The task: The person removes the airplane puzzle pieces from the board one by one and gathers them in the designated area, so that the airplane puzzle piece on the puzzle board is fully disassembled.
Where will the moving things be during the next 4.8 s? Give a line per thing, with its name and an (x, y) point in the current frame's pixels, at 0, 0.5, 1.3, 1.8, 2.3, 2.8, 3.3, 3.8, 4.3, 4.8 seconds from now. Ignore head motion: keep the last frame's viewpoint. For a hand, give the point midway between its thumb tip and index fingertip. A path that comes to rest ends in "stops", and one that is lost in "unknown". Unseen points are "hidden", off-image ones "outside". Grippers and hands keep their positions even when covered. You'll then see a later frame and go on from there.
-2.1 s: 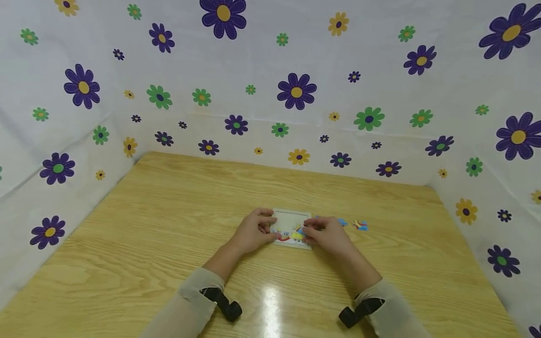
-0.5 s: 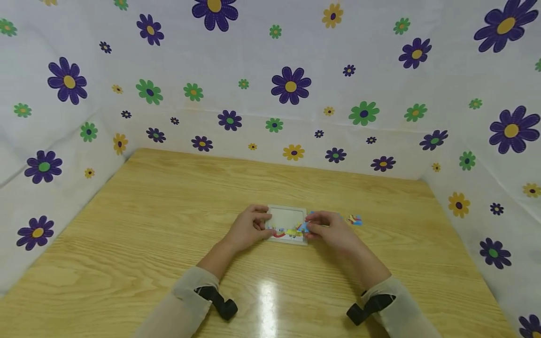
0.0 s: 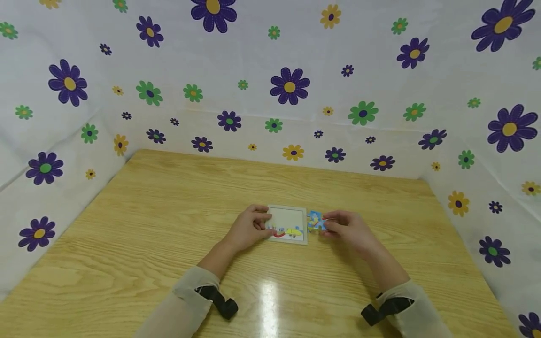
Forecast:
blue and yellow puzzle piece: (317, 222) (332, 224) (353, 228) (353, 231) (353, 230) (353, 230) hidden hidden hidden hidden
right hand: (324, 219) (337, 219) (355, 222) (354, 226) (353, 229) (352, 226) (344, 225) (334, 220) (322, 218) (309, 219)

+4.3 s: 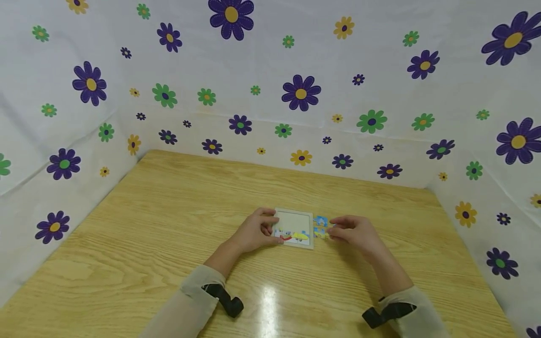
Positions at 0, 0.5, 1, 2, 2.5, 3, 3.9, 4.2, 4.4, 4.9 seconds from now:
white and red corner puzzle piece: (281, 235) (281, 235) (281, 235) (278, 234) (279, 235) (284, 235) (294, 236) (302, 236) (307, 237) (320, 243)
right hand: (328, 223) (316, 223) (302, 225) (283, 225) (283, 227) (288, 226) (299, 228) (306, 230) (310, 230) (321, 236)

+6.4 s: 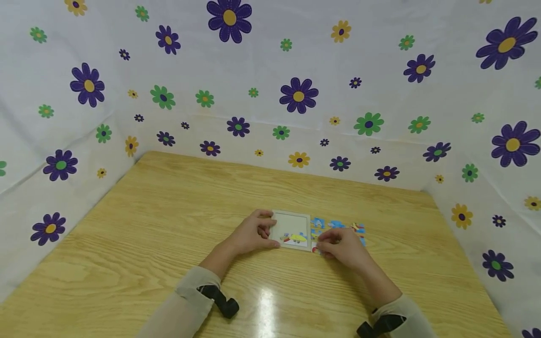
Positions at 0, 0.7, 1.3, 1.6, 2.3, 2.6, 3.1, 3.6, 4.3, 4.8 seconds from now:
white, red and yellow edge puzzle piece: (288, 238) (288, 238) (288, 238) (287, 240) (288, 238) (291, 239) (305, 243) (320, 246) (335, 250) (338, 252)
right hand: (317, 240) (312, 233) (296, 233) (292, 234) (294, 234) (296, 233) (309, 237) (322, 238) (336, 243) (340, 247)

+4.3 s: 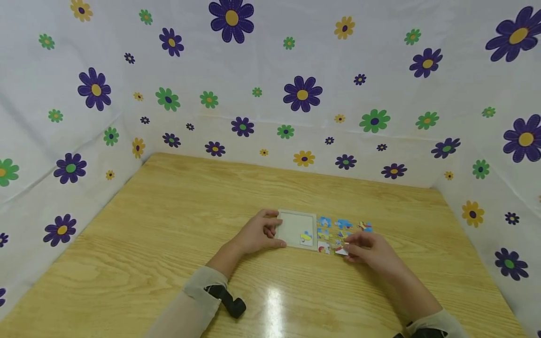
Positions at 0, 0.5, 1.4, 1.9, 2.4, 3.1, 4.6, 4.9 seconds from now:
white and yellow corner puzzle piece: (306, 238) (306, 238) (306, 238) (306, 238) (306, 238) (305, 240) (319, 239) (326, 237)
right hand: (343, 242) (347, 246) (348, 243) (338, 239) (321, 233) (303, 232) (320, 230) (328, 231)

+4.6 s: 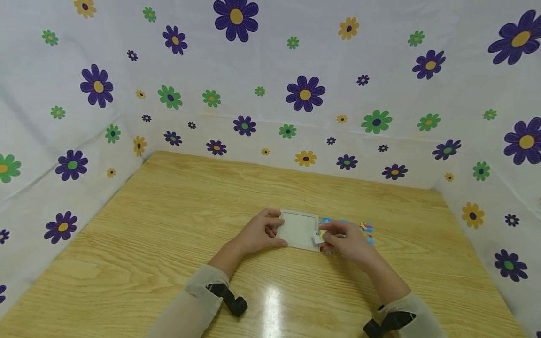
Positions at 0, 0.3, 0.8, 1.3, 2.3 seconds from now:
white and yellow corner puzzle piece: (320, 238) (327, 237) (339, 240) (351, 244) (368, 255)
right hand: (321, 230) (329, 231) (340, 234) (351, 239) (366, 249)

